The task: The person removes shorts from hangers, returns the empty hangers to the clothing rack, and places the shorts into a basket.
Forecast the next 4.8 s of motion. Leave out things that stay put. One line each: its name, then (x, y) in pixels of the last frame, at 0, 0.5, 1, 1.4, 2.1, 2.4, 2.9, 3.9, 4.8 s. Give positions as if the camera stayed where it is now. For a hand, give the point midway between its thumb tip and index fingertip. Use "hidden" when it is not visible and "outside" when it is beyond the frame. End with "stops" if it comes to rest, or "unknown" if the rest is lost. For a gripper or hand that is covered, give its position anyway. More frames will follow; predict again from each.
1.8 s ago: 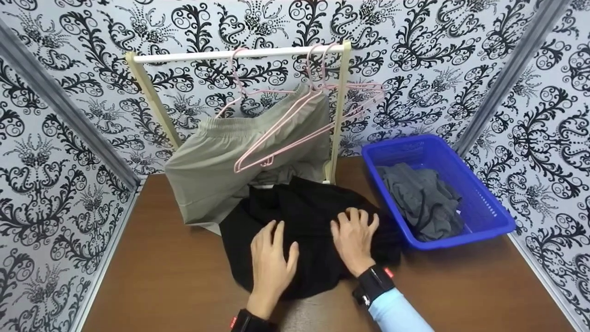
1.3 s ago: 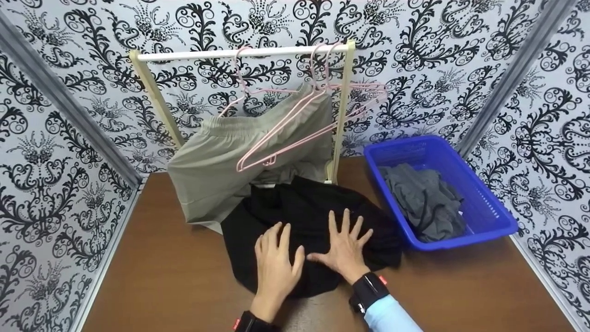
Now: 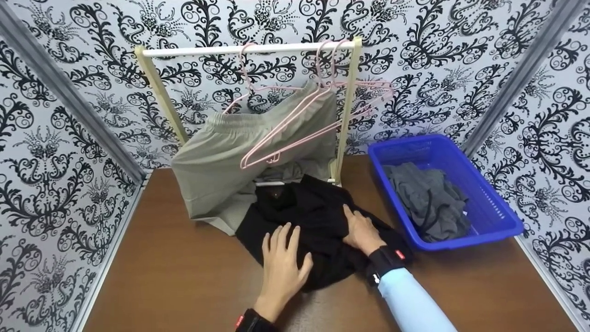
black shorts: (315, 229) (322, 232) (332, 226) (341, 220) (380, 189) (402, 174) (440, 160) (426, 184) (434, 188)
left hand: (305, 243) (303, 241) (305, 237) (310, 230) (321, 222) (320, 221) (321, 221) (318, 223) (314, 223)
right hand: (348, 225) (363, 228) (375, 219) (382, 207) (416, 179) (438, 167) (480, 155) (445, 178) (428, 206)

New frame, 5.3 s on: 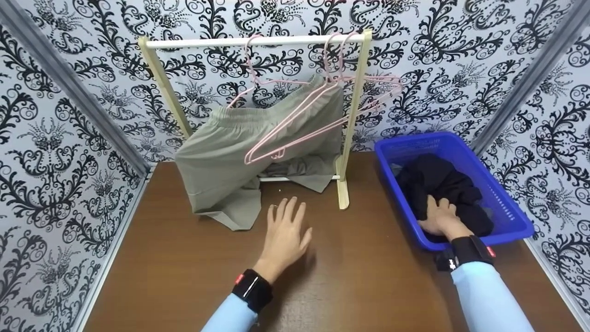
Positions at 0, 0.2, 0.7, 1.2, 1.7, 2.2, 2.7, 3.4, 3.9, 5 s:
left hand: (309, 217) (304, 214) (292, 205) (275, 178) (258, 153) (245, 141) (231, 133) (226, 128) (224, 132) (214, 131)
right hand: (427, 211) (425, 205) (423, 196) (399, 188) (382, 185) (367, 190) (350, 206) (343, 219) (342, 220) (335, 207)

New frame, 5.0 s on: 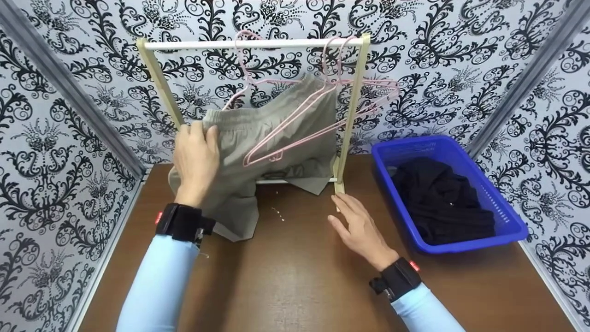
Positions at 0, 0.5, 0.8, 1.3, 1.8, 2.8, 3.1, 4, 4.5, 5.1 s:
khaki shorts: (251, 153) (241, 155) (239, 161) (241, 171) (247, 183) (255, 190) (259, 194) (259, 204) stops
pink hanger: (250, 84) (232, 86) (228, 93) (224, 110) (227, 128) (227, 149) (231, 159) (240, 178) (250, 183) (250, 189)
left hand: (212, 133) (197, 141) (194, 150) (195, 168) (198, 182) (204, 202) (209, 212) (220, 238) (226, 241) (229, 247)
right hand: (333, 209) (332, 211) (333, 213) (334, 216) (335, 219) (332, 229) (332, 231) (334, 234) (337, 229) unknown

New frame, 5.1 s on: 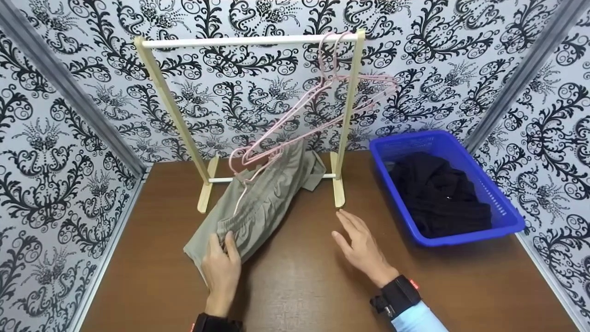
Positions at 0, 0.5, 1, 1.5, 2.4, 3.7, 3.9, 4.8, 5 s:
khaki shorts: (258, 203) (260, 206) (265, 209) (280, 209) (291, 210) (298, 216) (298, 218) stops
pink hanger: (248, 184) (260, 189) (283, 195) (297, 196) (317, 205) (317, 184) (313, 194) (309, 200) (307, 203)
left hand: (228, 242) (235, 246) (247, 247) (247, 235) (257, 223) (271, 190) (274, 197) (263, 204) (258, 207)

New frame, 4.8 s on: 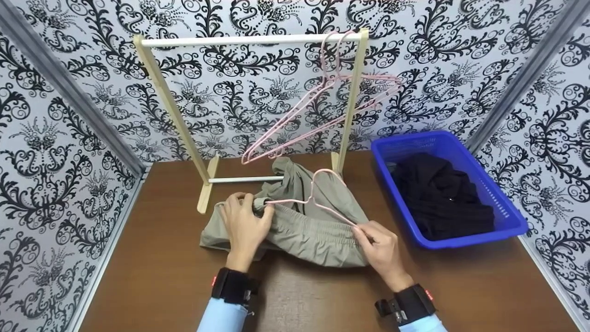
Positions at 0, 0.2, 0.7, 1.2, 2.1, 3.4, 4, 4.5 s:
pink hanger: (311, 202) (309, 205) (303, 209) (303, 209) (320, 210) stops
left hand: (263, 206) (258, 208) (246, 211) (237, 213) (230, 203) (239, 203) (231, 200) (228, 203)
right hand: (356, 233) (355, 234) (351, 233) (351, 234) (344, 230) stops

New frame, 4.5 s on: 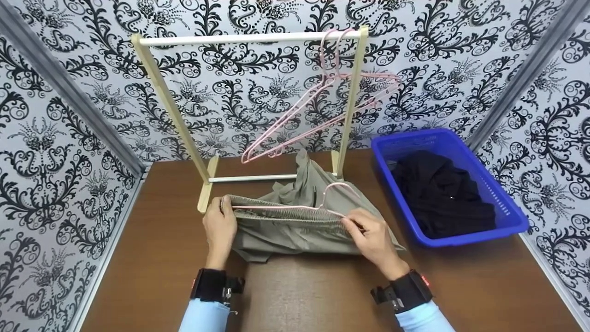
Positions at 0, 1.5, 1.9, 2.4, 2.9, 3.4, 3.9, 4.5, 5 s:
khaki shorts: (301, 219) (305, 220) (307, 221) (308, 222) (308, 224) (308, 226) stops
pink hanger: (321, 208) (324, 207) (324, 205) (326, 200) stops
left hand: (228, 202) (227, 207) (219, 212) (216, 212) (224, 211) (230, 217) (231, 218) (237, 215) (237, 204)

